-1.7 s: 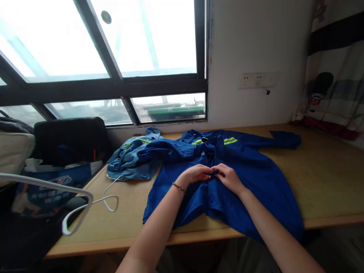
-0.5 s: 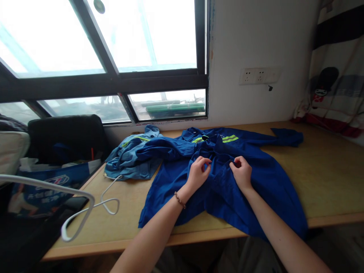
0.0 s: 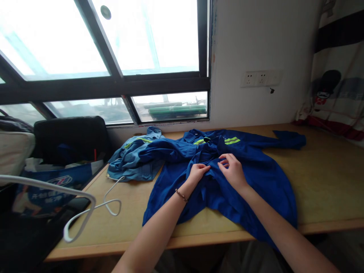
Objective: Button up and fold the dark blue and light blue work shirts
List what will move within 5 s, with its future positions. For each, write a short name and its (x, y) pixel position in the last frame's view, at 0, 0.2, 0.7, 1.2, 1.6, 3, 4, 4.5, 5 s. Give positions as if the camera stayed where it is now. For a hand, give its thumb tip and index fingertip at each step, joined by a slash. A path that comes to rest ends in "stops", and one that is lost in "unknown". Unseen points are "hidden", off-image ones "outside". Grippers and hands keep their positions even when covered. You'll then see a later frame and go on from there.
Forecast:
dark blue work shirt with reflective stripes: (222, 178) (220, 177) (221, 178) (221, 178) (221, 178) (224, 181) (227, 185) (177, 168) (144, 157)
left hand: (213, 167)/(209, 173) (210, 167)/(206, 172) (206, 170)/(206, 170) (206, 168)/(205, 168) (206, 177)/(209, 168) (217, 192)/(210, 156) (220, 177)/(216, 162) unknown
right hand: (220, 164)/(219, 160) (208, 174)/(207, 176) (212, 176)/(207, 174) (210, 176)/(208, 178) (212, 176)/(208, 165) (215, 177)/(211, 178) (217, 164)/(218, 170) (237, 150)/(234, 145) (236, 162)/(233, 162)

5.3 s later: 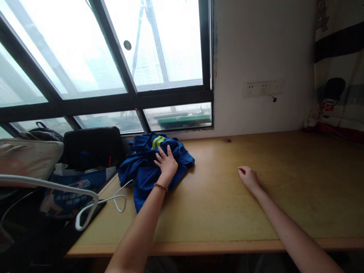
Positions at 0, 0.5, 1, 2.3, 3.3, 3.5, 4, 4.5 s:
left hand: (176, 159)/(170, 147) (214, 178)/(216, 170) (213, 177)/(216, 178) (215, 180)/(218, 181) (214, 180)/(217, 181) (215, 180)/(217, 181) (211, 177)/(214, 179) (184, 168)/(185, 167)

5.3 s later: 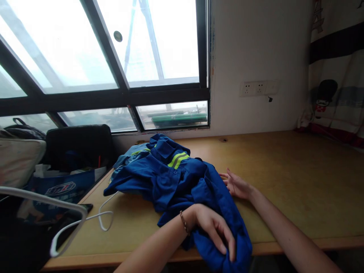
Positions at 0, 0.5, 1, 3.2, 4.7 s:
dark blue work shirt with reflective stripes: (182, 186) (196, 187) (238, 210) (234, 210) (229, 204)
left hand: (223, 256)/(230, 263) (225, 240)/(229, 244) (225, 212)/(236, 210) unknown

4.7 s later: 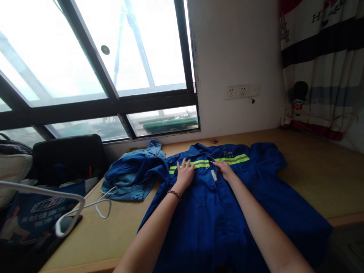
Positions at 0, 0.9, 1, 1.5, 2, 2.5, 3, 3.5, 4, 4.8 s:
left hand: (196, 170)/(196, 165) (208, 167)/(205, 167) (206, 167)/(204, 167) (205, 166)/(204, 167) (203, 164)/(202, 166) (203, 166)/(198, 164) (205, 167)/(201, 163) (203, 161)/(201, 157) (206, 166)/(205, 160) (208, 177)/(206, 177)
right hand: (212, 164)/(211, 162) (209, 163)/(207, 162) (208, 164)/(206, 163) (207, 165)/(204, 166) (206, 167)/(203, 166) (208, 166)/(204, 163) (209, 166)/(206, 162) (213, 179)/(210, 177) (218, 175)/(212, 172) (211, 175)/(208, 175)

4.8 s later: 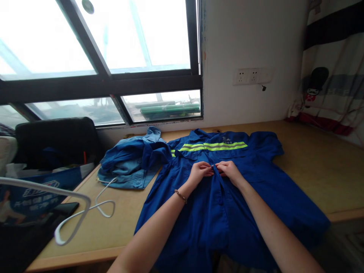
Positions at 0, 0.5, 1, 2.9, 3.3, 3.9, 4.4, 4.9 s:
left hand: (214, 168)/(212, 168) (212, 165)/(209, 164) (213, 168)/(208, 164) (206, 155)/(204, 148) (210, 179)/(211, 175) (210, 172)/(209, 173) stops
right hand: (217, 167)/(213, 166) (214, 169)/(213, 168) (213, 170)/(214, 167) (225, 177)/(212, 170) (226, 173)/(218, 167) (223, 177)/(213, 171) (222, 177)/(214, 171) (213, 175)/(213, 173)

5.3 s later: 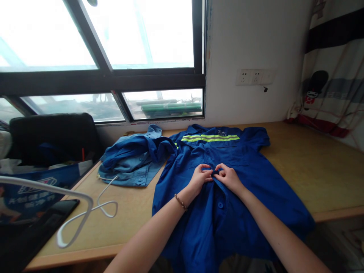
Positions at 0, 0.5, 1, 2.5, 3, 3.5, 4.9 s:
dark blue work shirt with reflective stripes: (222, 186) (222, 186) (222, 185) (225, 180) (228, 177) (226, 179) (227, 182)
left hand: (214, 171)/(210, 167) (214, 174)/(209, 166) (214, 172)/(208, 165) (215, 164)/(215, 161) (214, 167)/(215, 154) (216, 189)/(213, 184) (219, 184)/(215, 182)
right hand: (215, 175)/(216, 172) (215, 175)/(214, 170) (215, 173)/(214, 168) (228, 188)/(222, 187) (235, 174)/(228, 171) (236, 175)/(231, 173) (224, 179)/(220, 182)

